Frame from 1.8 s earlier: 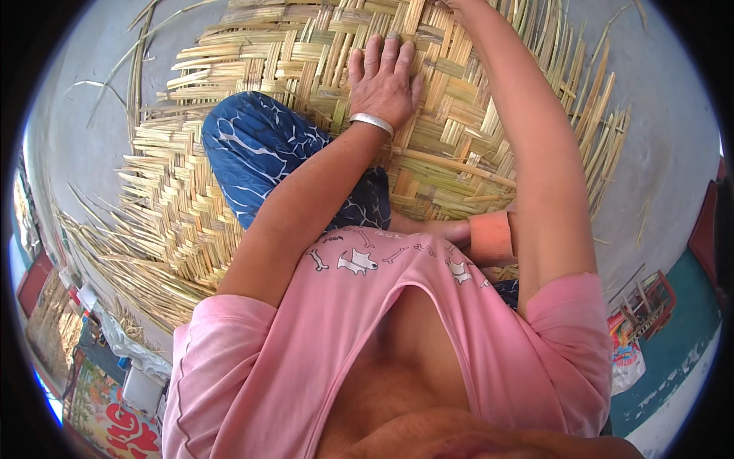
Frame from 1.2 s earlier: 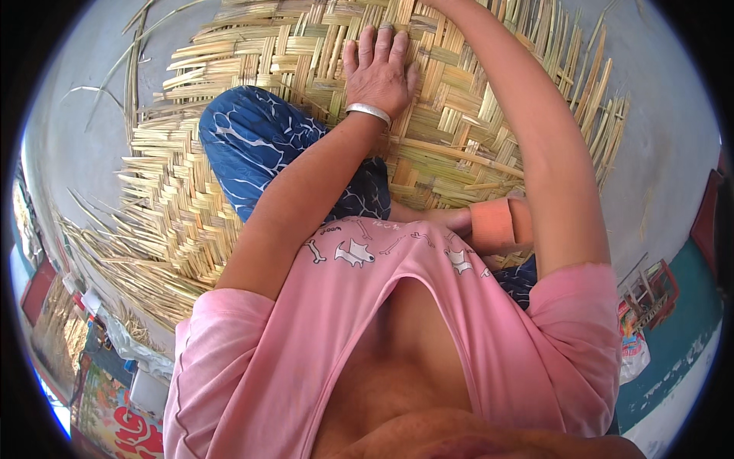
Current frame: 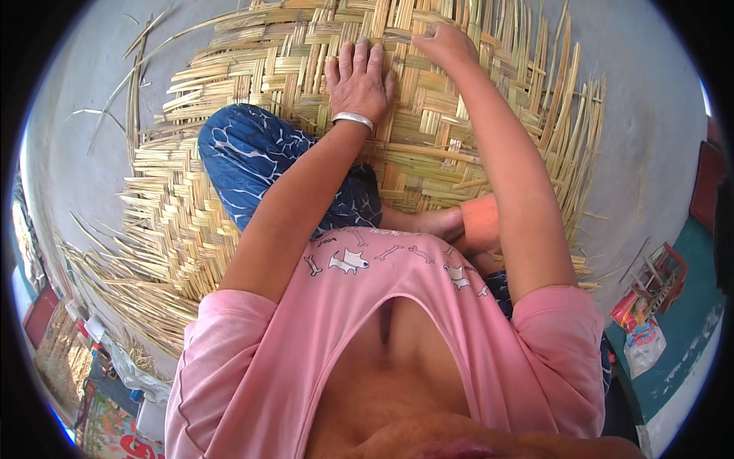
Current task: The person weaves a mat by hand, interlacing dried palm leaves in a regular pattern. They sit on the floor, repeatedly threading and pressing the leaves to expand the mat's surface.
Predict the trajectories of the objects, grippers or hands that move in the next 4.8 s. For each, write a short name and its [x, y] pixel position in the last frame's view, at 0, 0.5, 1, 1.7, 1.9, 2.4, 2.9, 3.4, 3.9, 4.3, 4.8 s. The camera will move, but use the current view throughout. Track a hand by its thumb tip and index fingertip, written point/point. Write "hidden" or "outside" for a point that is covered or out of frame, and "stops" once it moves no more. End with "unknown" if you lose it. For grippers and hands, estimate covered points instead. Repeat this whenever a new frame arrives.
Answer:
short flat dried leaf strip: [434, 153] [434, 153] [434, 153] [434, 153] [434, 153] [434, 153] [434, 153] [434, 153] [408, 123] [405, 124] [475, 138]
right hand: [415, 41]/[429, 36] [413, 48]/[428, 28] [415, 48]/[440, 18] [412, 48]/[443, 17] [411, 49]/[446, 13] [409, 53]/[439, 22] [415, 47]/[431, 33] [414, 66]/[421, 46] [415, 137]/[416, 122] [423, 140]/[418, 127] [459, 120]/[467, 108]

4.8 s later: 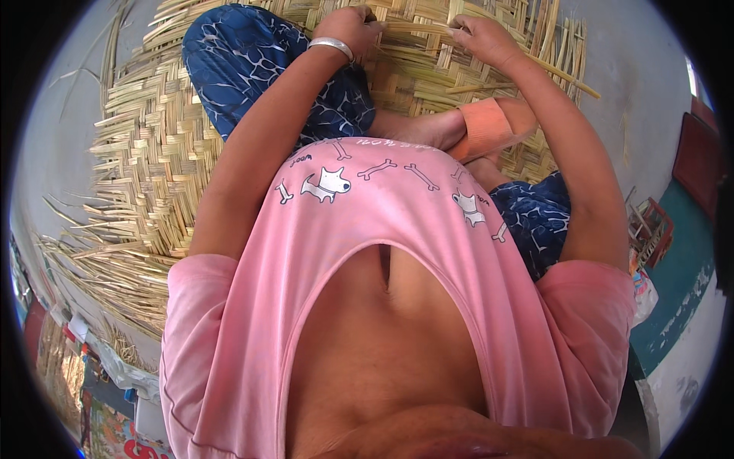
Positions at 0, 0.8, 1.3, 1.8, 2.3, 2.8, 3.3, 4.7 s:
short flat dried leaf strip: [468, 38] [467, 21] [390, 36] stops
left hand: [384, 30]/[372, 28] [368, 10]/[339, 12] [338, 28]/[325, 9] [291, 106]/[285, 82] outside outside outside unknown
right hand: [449, 33]/[455, 27] [580, 55]/[593, 63] [517, 64]/[521, 54] [472, 81]/[466, 66] [521, 43]/[517, 31] [547, 56]/[543, 47] [461, 1]/outside unknown

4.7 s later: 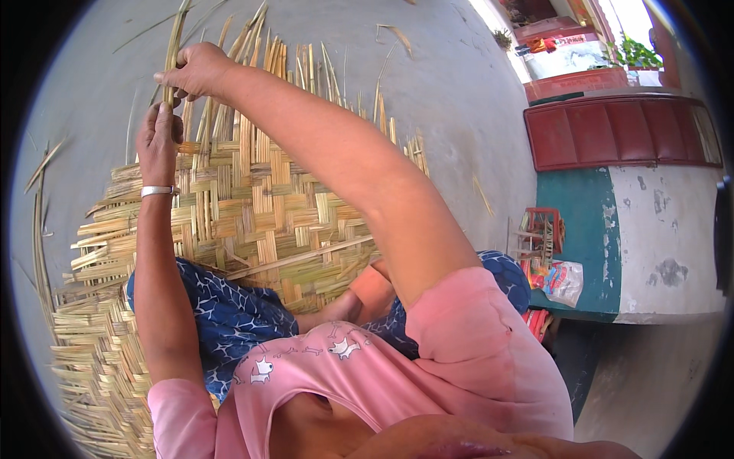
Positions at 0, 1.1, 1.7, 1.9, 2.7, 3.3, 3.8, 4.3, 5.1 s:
narrow tapering dried leaf strip: [174, 48] [178, 55] [182, 57] [190, 42] [193, 56] [195, 67] [171, 127] [194, 206] [235, 232]
left hand: [165, 103]/[178, 100] [150, 118]/[157, 119] [146, 114]/[154, 108] [163, 112]/[173, 110] [150, 111]/[154, 114] [165, 111]/[169, 114] [136, 138]/[88, 149] [215, 195]/[211, 197] [196, 206]/[190, 203]
right hand: [157, 81]/[172, 82] [162, 80]/[154, 95] [168, 80]/[160, 92] [176, 63]/[168, 77] [163, 82]/[155, 92] [183, 75]/[173, 83] [189, 184]/[192, 188] [249, 223]/[263, 223] [357, 255]/[367, 256]

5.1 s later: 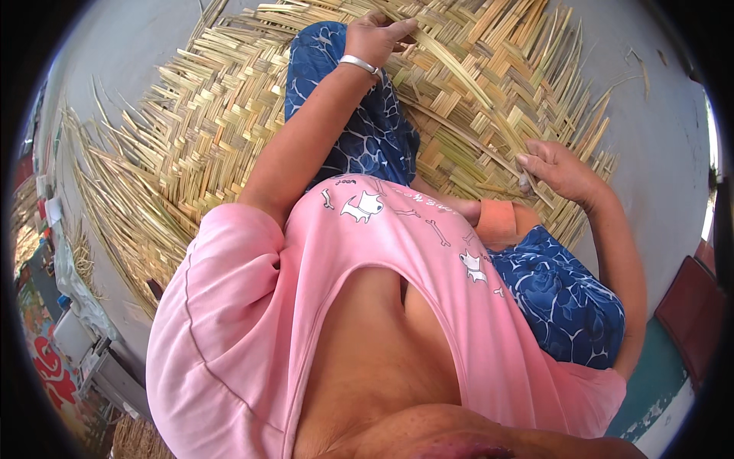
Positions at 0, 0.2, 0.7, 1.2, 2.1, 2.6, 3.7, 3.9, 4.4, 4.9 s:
narrow tapering dried leaf strip: [434, 48] [398, 44] [344, 58] [318, 93] [385, 63] [411, 44] [376, 91] stops
long tan dried leaf strip: hidden hidden hidden [170, 218] [170, 218] [204, 244] [195, 196] [196, 192] [178, 208] [185, 259]
left hand: [412, 20]/[406, 20] [362, 7]/[361, 11] [260, 23]/[260, 26] [207, 72]/[214, 74] [223, 259]/[215, 266] [247, 255]/[239, 257] [185, 149]/[200, 138] [199, 144]/[206, 132] [155, 169]/[157, 161] [266, 295]/[265, 292]
right hand: [516, 154]/[521, 169] [511, 164]/[514, 176] [523, 168]/[527, 176] [537, 164]/[540, 167] [581, 145]/[583, 153] [591, 146]/[590, 145] [562, 160]/[559, 142] [562, 164]/[558, 146] [551, 157]/[547, 140] [551, 149]/[547, 138]

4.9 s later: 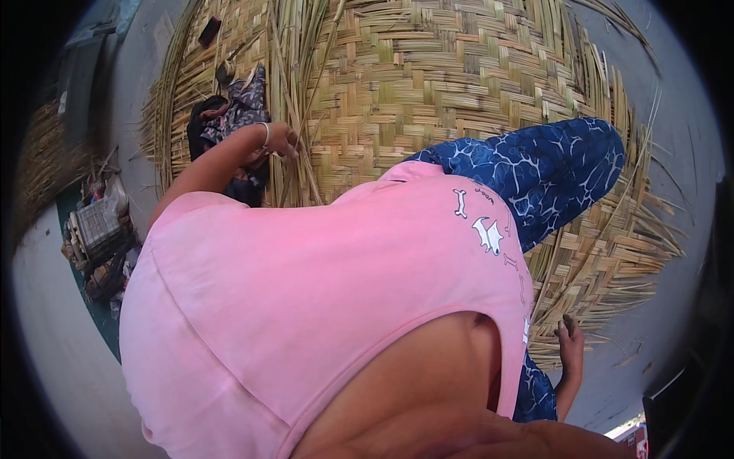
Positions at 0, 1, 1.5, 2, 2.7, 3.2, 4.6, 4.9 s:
long wide split dried leaf strip: [276, 80] [285, 101] [286, 65] [251, 36] [276, 54] outside [616, 225] [619, 242]
left hand: [298, 152]/[296, 147] [292, 122]/[282, 122] [288, 50]/[291, 56] [248, 9]/[255, 23] [290, 63]/[282, 73] outside [613, 187]/[621, 176] [610, 156]/[608, 157]
right hand: [563, 324]/[566, 316] [577, 326]/[580, 318] [577, 328]/[580, 322] [579, 329]/[582, 321] [579, 328]/[583, 321] [574, 331]/[577, 321] [618, 346]/[620, 339] [605, 359]/[604, 353]

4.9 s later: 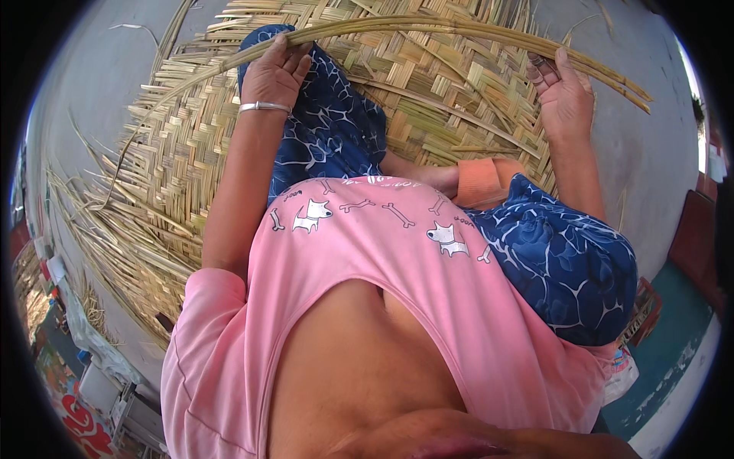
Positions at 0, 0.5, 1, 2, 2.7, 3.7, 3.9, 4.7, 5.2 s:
long wide split dried leaf strip: [373, 24] [381, 46] [393, 65] [465, 74] [574, 67] [490, 8] [482, 64] [569, 116] [584, 179]
left hand: [280, 38]/[286, 37] [257, 62]/[265, 58] [233, 93]/[243, 79] [155, 120]/[165, 105] unknown
right hand: [559, 49]/[552, 49] [562, 73]/[556, 70] [572, 87]/[566, 85] [566, 95]/[562, 95] [663, 211]/[661, 208] [514, 28]/[522, 28] [446, 39]/[451, 42] [489, 12]/[493, 7] [484, 6]/[479, 4]

